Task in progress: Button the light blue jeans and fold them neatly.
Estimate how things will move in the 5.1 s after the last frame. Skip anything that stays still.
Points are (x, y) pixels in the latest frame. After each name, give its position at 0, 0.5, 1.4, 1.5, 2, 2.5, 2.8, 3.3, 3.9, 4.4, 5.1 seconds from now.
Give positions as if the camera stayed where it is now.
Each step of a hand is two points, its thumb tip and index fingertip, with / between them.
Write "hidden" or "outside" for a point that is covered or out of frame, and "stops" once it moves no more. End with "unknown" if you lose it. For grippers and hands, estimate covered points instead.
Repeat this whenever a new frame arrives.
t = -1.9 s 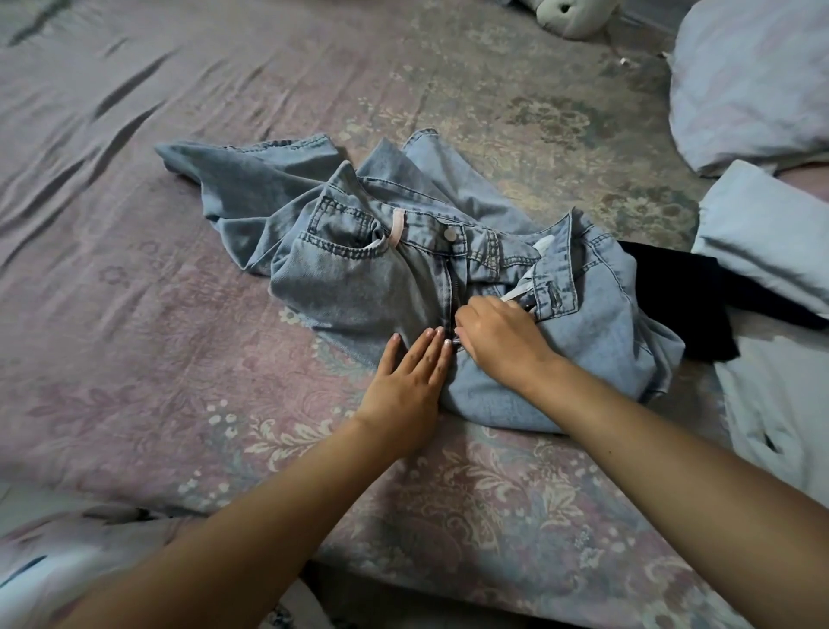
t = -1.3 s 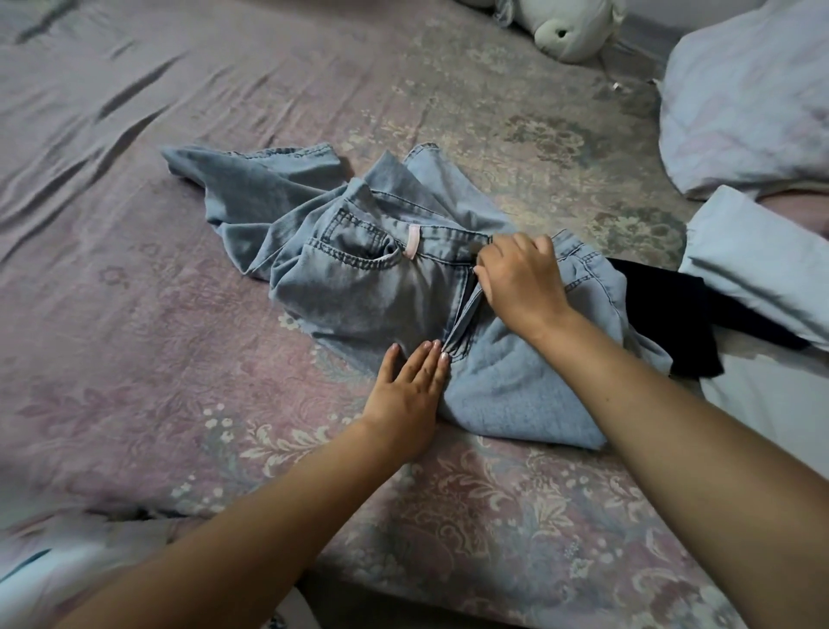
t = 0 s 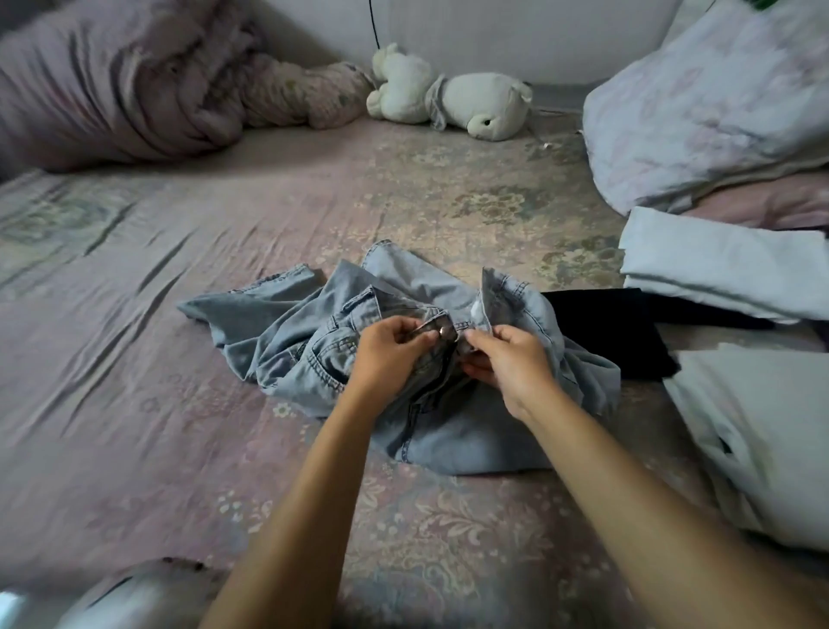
light blue jeans: (427, 370) (448, 338) (432, 341) (431, 341) (430, 338) (432, 344) (430, 342) (427, 372) (416, 366) (425, 363) (510, 113)
left hand: (438, 334)/(435, 336) (476, 368)/(478, 369) (482, 359)/(470, 365) (472, 363)/(467, 370) (475, 360)/(462, 377) (457, 362)/(451, 382) (458, 364)/(452, 376) (377, 360)/(410, 324) (350, 345)/(349, 323) (303, 282)/(296, 278) outside
right hand: (464, 331)/(463, 337) (483, 371)/(483, 384) (474, 370)/(477, 387) (473, 378)/(476, 387) (472, 383)/(474, 382) (474, 379)/(471, 387) (476, 375)/(462, 378) (472, 341)/(461, 310) (460, 344)/(468, 325) (489, 274)/(503, 281) outside

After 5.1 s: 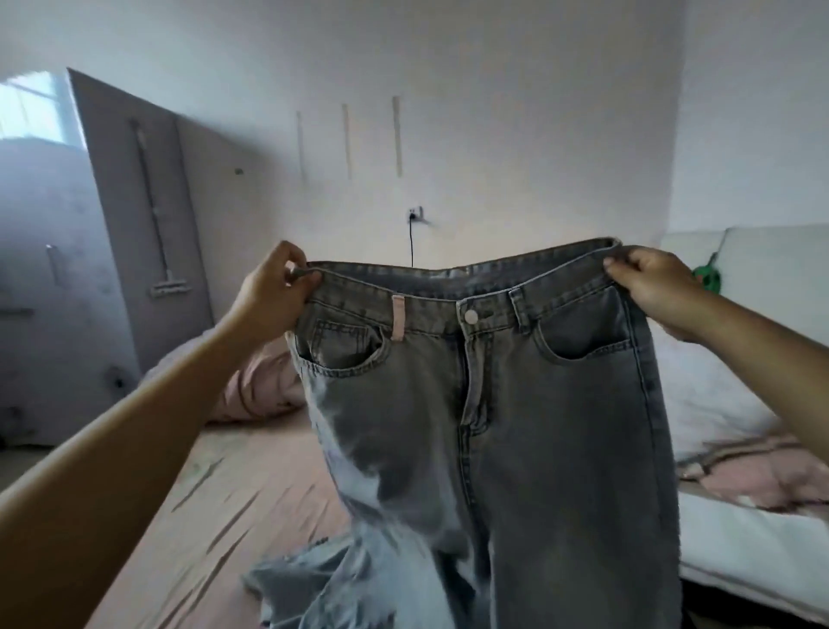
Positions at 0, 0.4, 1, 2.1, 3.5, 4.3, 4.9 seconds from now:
light blue jeans: (486, 460) (446, 269) (471, 197) (491, 428) (498, 498) (482, 523) (475, 544)
left hand: (313, 255)/(302, 254) (291, 48)/(257, 5) outside (416, 347)/(410, 350) (473, 428)/(465, 412) (471, 603)/(458, 589) outside/(300, 600)
right hand: (604, 241)/(596, 256) outside outside (544, 353)/(550, 350) (504, 428)/(513, 410) (471, 577)/(476, 548) outside

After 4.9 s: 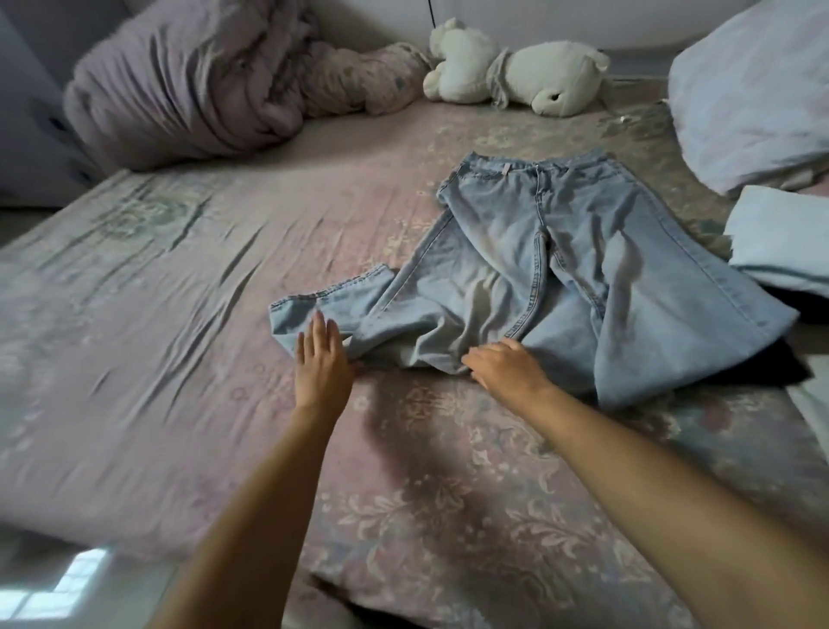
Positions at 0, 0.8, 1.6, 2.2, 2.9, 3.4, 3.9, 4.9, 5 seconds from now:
light blue jeans: (531, 279) (520, 278) (550, 325) (538, 369) (535, 429) (476, 510) (453, 483) (516, 284) (512, 286)
left hand: (346, 366)/(334, 335) (380, 383)/(355, 399) (357, 401)/(381, 412) (414, 611)/(403, 539) (255, 547)/(289, 512) (103, 612)/(142, 609) (154, 627)/outside (374, 303)/(367, 313) (373, 300)/(366, 305)
right hand: (476, 387)/(470, 368) (446, 375)/(448, 351) (466, 419)/(461, 399) outside/(513, 573) outside outside outside (508, 319)/(516, 329) (510, 313)/(512, 317)

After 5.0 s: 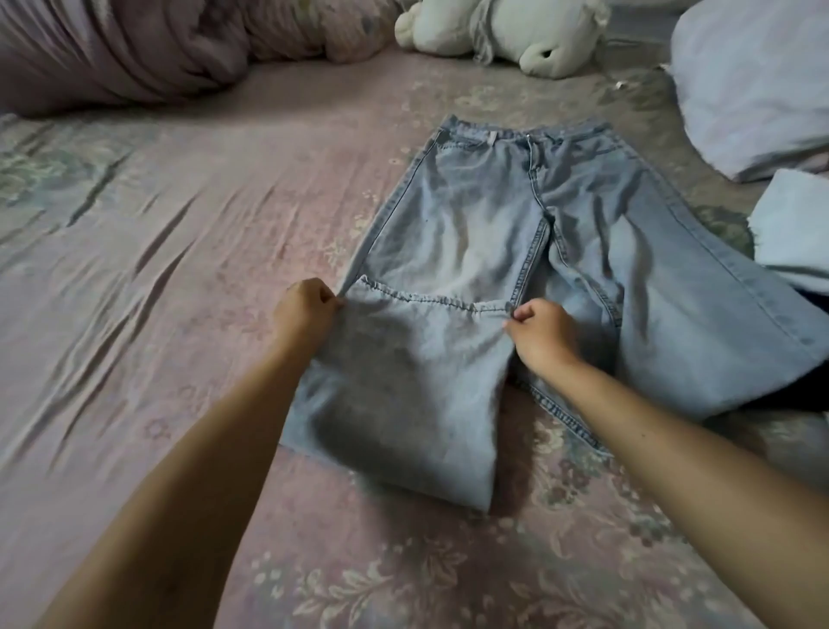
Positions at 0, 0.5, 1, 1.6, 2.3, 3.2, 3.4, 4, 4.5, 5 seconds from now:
light blue jeans: (512, 285) (511, 288) (507, 290) (540, 302) (514, 256) (499, 268) stops
folded black garment: (803, 393) (803, 393) (803, 393) (803, 393) (803, 393) (690, 331) (759, 316) outside outside outside
left hand: (337, 298)/(329, 303) (316, 329)/(312, 339) (300, 351)/(295, 355) (586, 453)/(535, 368) (526, 305)/(513, 307) (646, 355)/(670, 316) (686, 319)/(724, 284) outside (772, 458)/(752, 394) (540, 352)/(526, 339)
right hand: (507, 318)/(510, 323) (484, 372)/(500, 384) (485, 393)/(500, 395) (679, 482)/(677, 411) (596, 201)/(594, 160) (750, 381)/(732, 373) outside outside outside (600, 327)/(590, 276)

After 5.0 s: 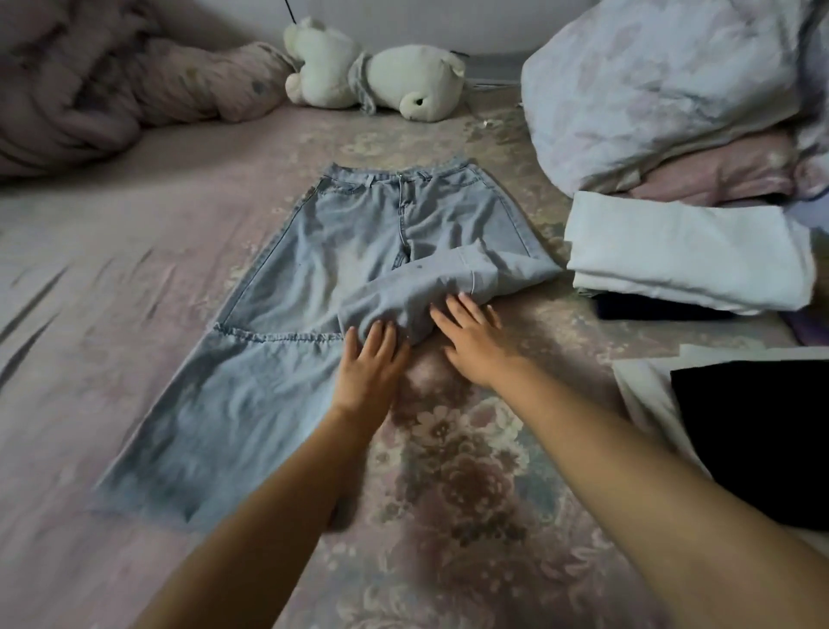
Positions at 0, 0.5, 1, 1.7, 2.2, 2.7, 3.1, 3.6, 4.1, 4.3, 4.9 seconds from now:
light blue jeans: (343, 305) (341, 277) (337, 264) (341, 265) (435, 364) outside outside outside outside hidden (488, 614)
left hand: (384, 377)/(383, 365) (338, 300)/(345, 283) (366, 331)/(385, 273) (365, 296)/(370, 298) outside/(537, 628) outside outside outside outside outside outside
right hand: (444, 346)/(430, 301) (410, 284)/(394, 265) (411, 234)/(404, 228) (438, 327)/(444, 288) (727, 559)/(667, 523) outside outside outside outside outside outside

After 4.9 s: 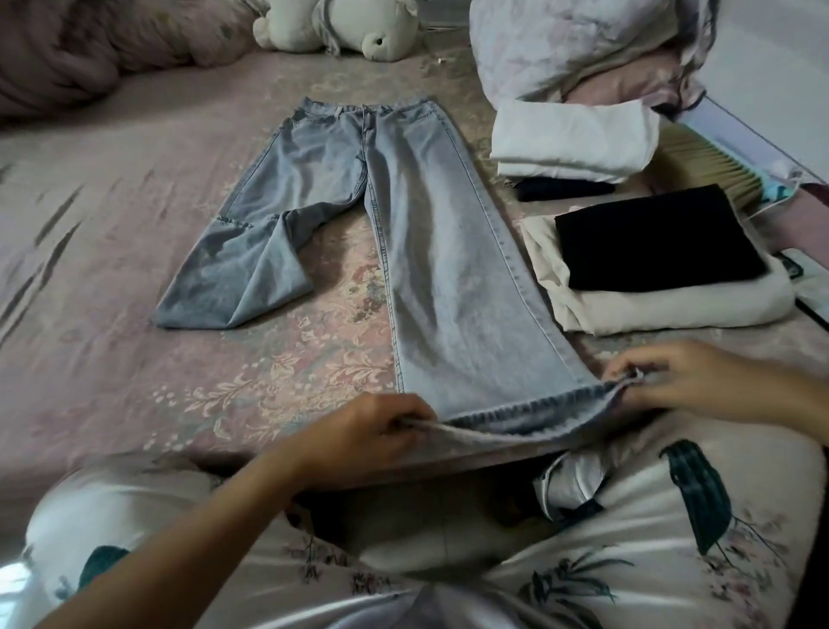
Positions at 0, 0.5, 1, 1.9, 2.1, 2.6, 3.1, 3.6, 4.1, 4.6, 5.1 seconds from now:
light blue jeans: (389, 227) (376, 199) (379, 200) (366, 198) (360, 202) (358, 207) (352, 215) (353, 223) (353, 223) (351, 224) (308, 229)
left hand: (418, 416)/(433, 406) (381, 236)/(369, 250) (388, 232)/(368, 227) (304, 312)/(279, 297) (293, 303)/(286, 298) (323, 337)/(327, 312) (341, 363)/(334, 312) (366, 346)/(353, 317) (381, 349)/(391, 343) (408, 309)/(410, 293) (169, 208)/(206, 232)
right hand: (603, 388)/(592, 373) (490, 230)/(500, 231) (510, 209)/(511, 208) (374, 291)/(375, 279) (331, 304)/(338, 265) (369, 304)/(390, 314) (377, 333)/(390, 295) (445, 336)/(437, 306) (479, 337)/(487, 336) (505, 298)/(522, 277) (209, 252)/(194, 220)

